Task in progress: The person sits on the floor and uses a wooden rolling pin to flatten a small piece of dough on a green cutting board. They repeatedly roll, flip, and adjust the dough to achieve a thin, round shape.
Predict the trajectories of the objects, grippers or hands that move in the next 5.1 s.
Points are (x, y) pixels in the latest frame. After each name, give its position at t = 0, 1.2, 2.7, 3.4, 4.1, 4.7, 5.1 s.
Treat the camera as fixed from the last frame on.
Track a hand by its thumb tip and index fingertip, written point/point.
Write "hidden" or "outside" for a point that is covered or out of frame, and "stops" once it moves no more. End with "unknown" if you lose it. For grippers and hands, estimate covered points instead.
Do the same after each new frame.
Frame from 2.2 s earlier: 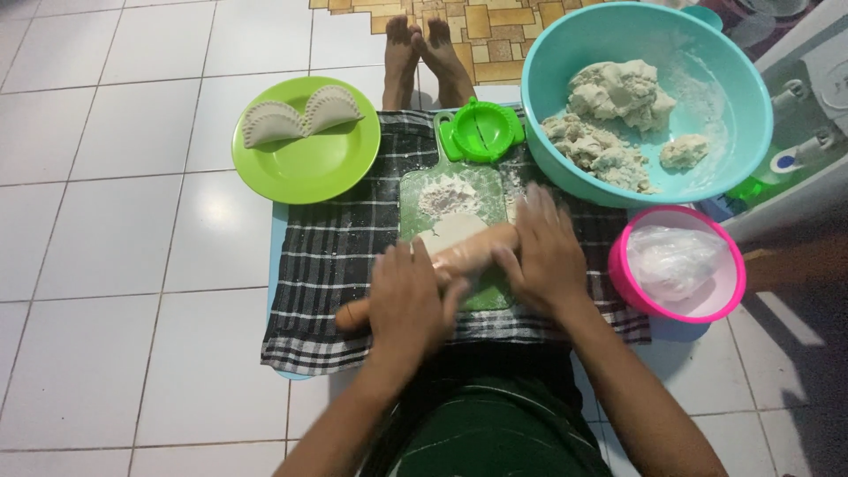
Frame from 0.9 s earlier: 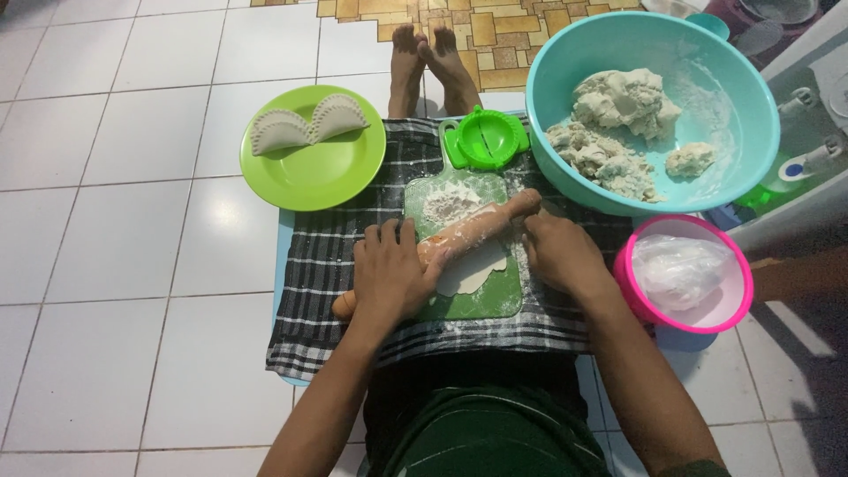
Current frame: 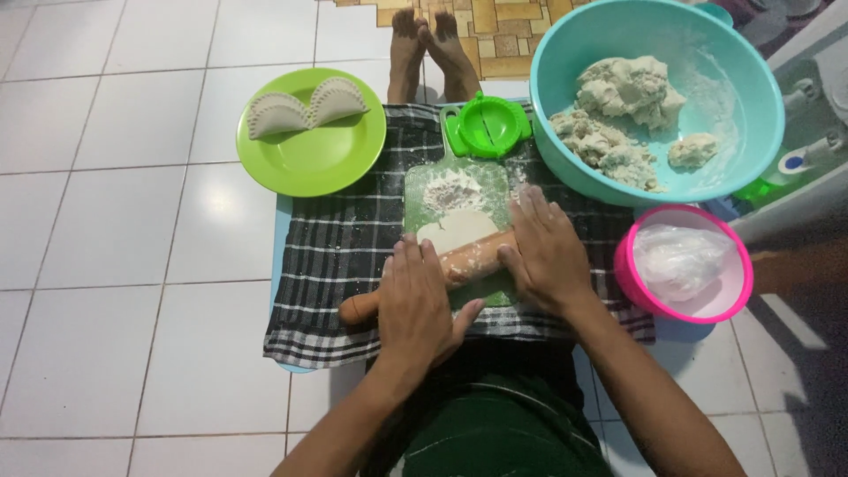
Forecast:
wooden rolling pin: (448, 270) (439, 260) (431, 231) (427, 233) (430, 241) (425, 241) (439, 273)
left hand: (483, 301)/(424, 244) (451, 258)/(413, 227) (427, 209)/(392, 191) (415, 203)/(384, 185) (423, 224)/(399, 204) (423, 245)/(414, 228) (438, 301)/(421, 277)
right hand: (497, 248)/(509, 201) (481, 224)/(494, 178) (459, 175)/(476, 143) (448, 169)/(467, 136) (457, 188)/(469, 155) (453, 174)/(473, 138) (480, 233)/(489, 187)

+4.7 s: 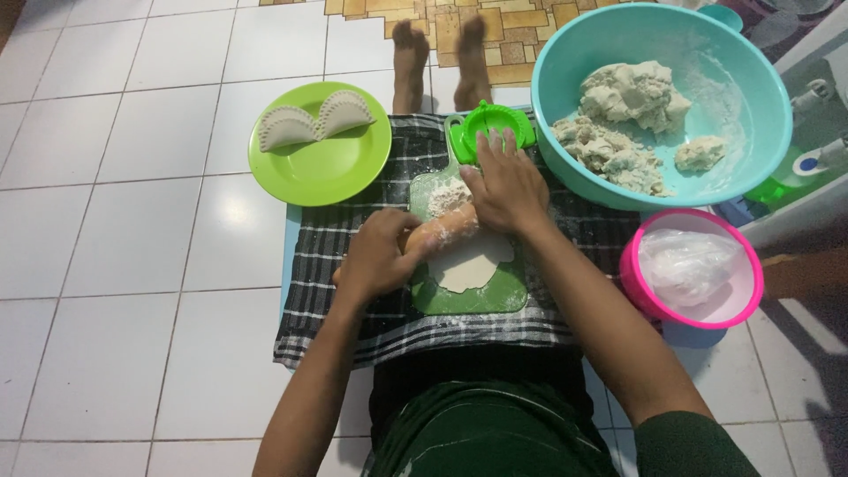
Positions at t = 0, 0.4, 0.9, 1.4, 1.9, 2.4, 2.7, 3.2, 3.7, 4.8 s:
wooden rolling pin: (432, 237) (446, 269) (448, 269) (436, 249) (434, 234) (428, 218) (430, 198) (430, 195) (409, 194) (407, 209)
left hand: (430, 241)/(421, 225) (445, 296)/(428, 272) (440, 257)/(435, 271) (435, 279)/(425, 238) (427, 252)/(420, 232) (416, 233)/(424, 227) (425, 242)/(415, 215) (435, 246)/(412, 213) (421, 235)/(399, 210) (413, 251)/(392, 225)
right hand: (459, 171)/(479, 136) (486, 229)/(495, 184) (485, 230)/(494, 191) (461, 190)/(480, 158) (469, 252)/(469, 247) (429, 263)/(426, 249) (435, 258)/(432, 251) (442, 249)/(436, 247) (456, 253)/(462, 253) (448, 236)/(452, 240)

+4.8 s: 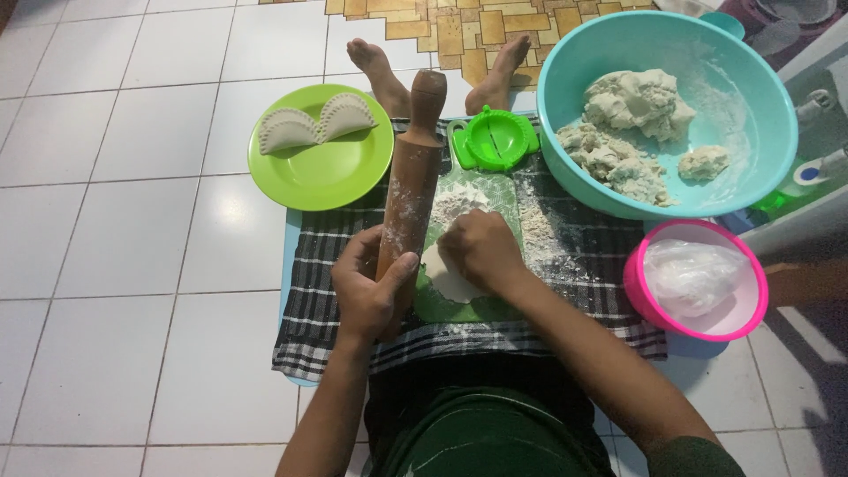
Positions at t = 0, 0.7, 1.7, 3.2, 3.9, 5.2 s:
wooden rolling pin: (408, 212) (428, 229) (428, 238) (456, 270) (435, 257) (415, 236)
left hand: (414, 255)/(393, 228) (422, 265)/(407, 226) (430, 231)/(399, 199) (449, 257)/(443, 270) (441, 276)/(432, 260) (416, 234)/(423, 220)
right hand: (448, 239)/(451, 243) (508, 207)/(493, 191) (455, 191)/(467, 157) (480, 267)/(480, 228) (489, 235)/(487, 222) (429, 247)/(432, 256)

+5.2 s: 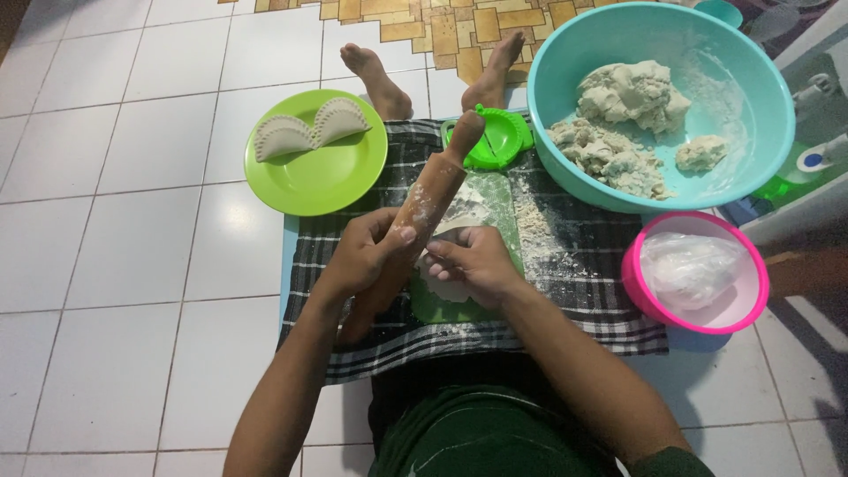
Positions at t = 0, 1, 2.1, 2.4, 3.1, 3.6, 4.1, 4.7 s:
wooden rolling pin: (412, 229) (375, 232) (359, 255) stops
small piece of white dough: (457, 264) (457, 264) (455, 257) (451, 256) (449, 261) (446, 247) (464, 258) (461, 252)
left hand: (413, 227)/(420, 214) (389, 248)/(367, 230) (452, 285)/(445, 260) (463, 294)/(451, 261) (449, 262)/(436, 229) (456, 238)/(449, 241) (430, 259)/(430, 235) (463, 253)/(458, 242)
right hand: (428, 241)/(431, 250) (481, 235)/(500, 240) (476, 243)/(480, 227) (468, 248)/(479, 226) (478, 238)/(478, 228) (466, 252)/(468, 237) (481, 250)/(486, 246) (476, 238)/(477, 232)

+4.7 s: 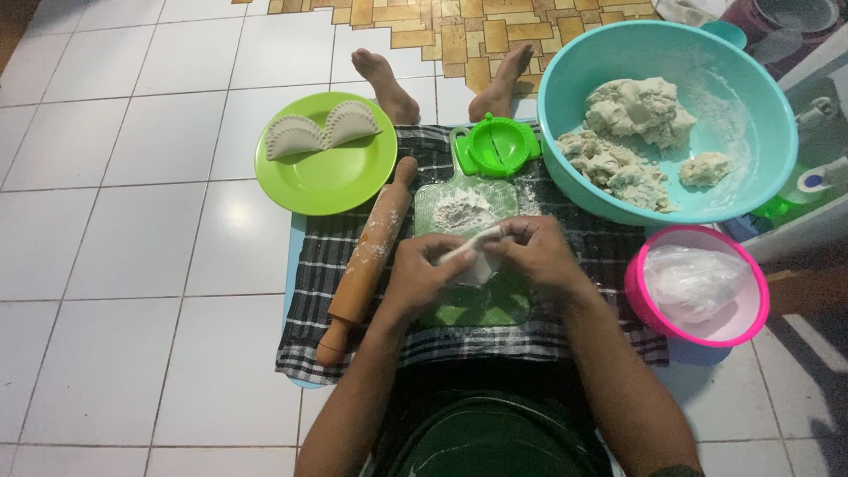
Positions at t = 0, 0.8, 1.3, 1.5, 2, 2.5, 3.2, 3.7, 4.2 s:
small piece of white dough: (473, 254) (479, 246) (476, 258) (481, 261) (479, 253) (484, 270) (483, 263) (477, 251) (478, 249)
left hand: (473, 256)/(468, 246) (478, 252)/(470, 239) (465, 248)/(472, 246) (465, 244)/(474, 243) (479, 254)/(471, 241) (483, 274)/(477, 262) (472, 265)/(475, 248) (480, 260)/(465, 243) (477, 259)/(464, 247)
right hand: (486, 242)/(486, 236) (485, 246)/(492, 223) (494, 248)/(500, 264) (493, 248)/(502, 272) (490, 242)/(493, 243) (486, 266)/(480, 256) (486, 263)/(486, 252) (493, 250)/(485, 227) (481, 249)/(486, 245)

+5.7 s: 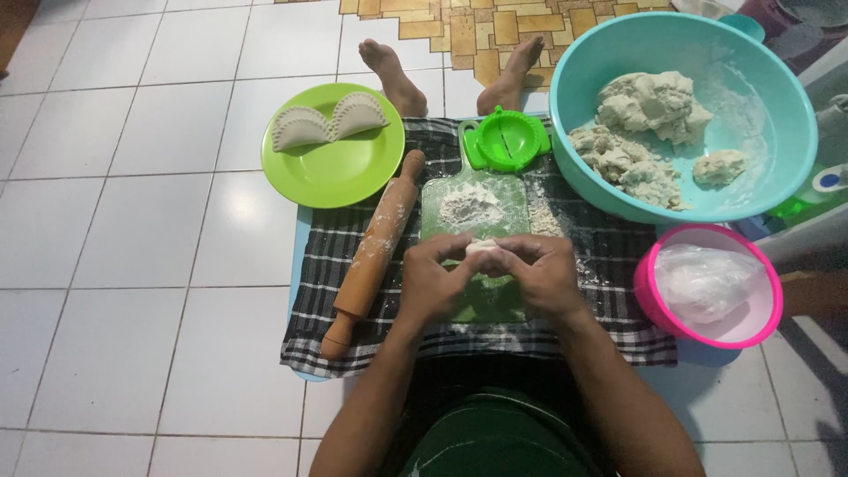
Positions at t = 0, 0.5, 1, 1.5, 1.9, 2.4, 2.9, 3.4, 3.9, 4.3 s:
small piece of white dough: (484, 250) (489, 242) (480, 236) (470, 258) (467, 251) (470, 251) (492, 237) (489, 250) (496, 213) (497, 223)
left hand: (489, 252)/(476, 235) (495, 222)/(487, 221) (492, 249)/(480, 222) (456, 208)/(476, 244) (469, 202)/(469, 260) (438, 208)/(465, 237) (510, 258)/(497, 220) (501, 265)/(488, 230) (505, 220)/(499, 188) (493, 211)/(496, 199)
right hand: (487, 250)/(488, 238) (490, 237)/(491, 220) (487, 239)/(482, 223) (465, 262)/(466, 260) (491, 252)/(487, 232) (472, 251)/(483, 232) (504, 233)/(505, 219) (491, 248)/(491, 235) (496, 242)/(501, 193) (492, 237)/(495, 203)

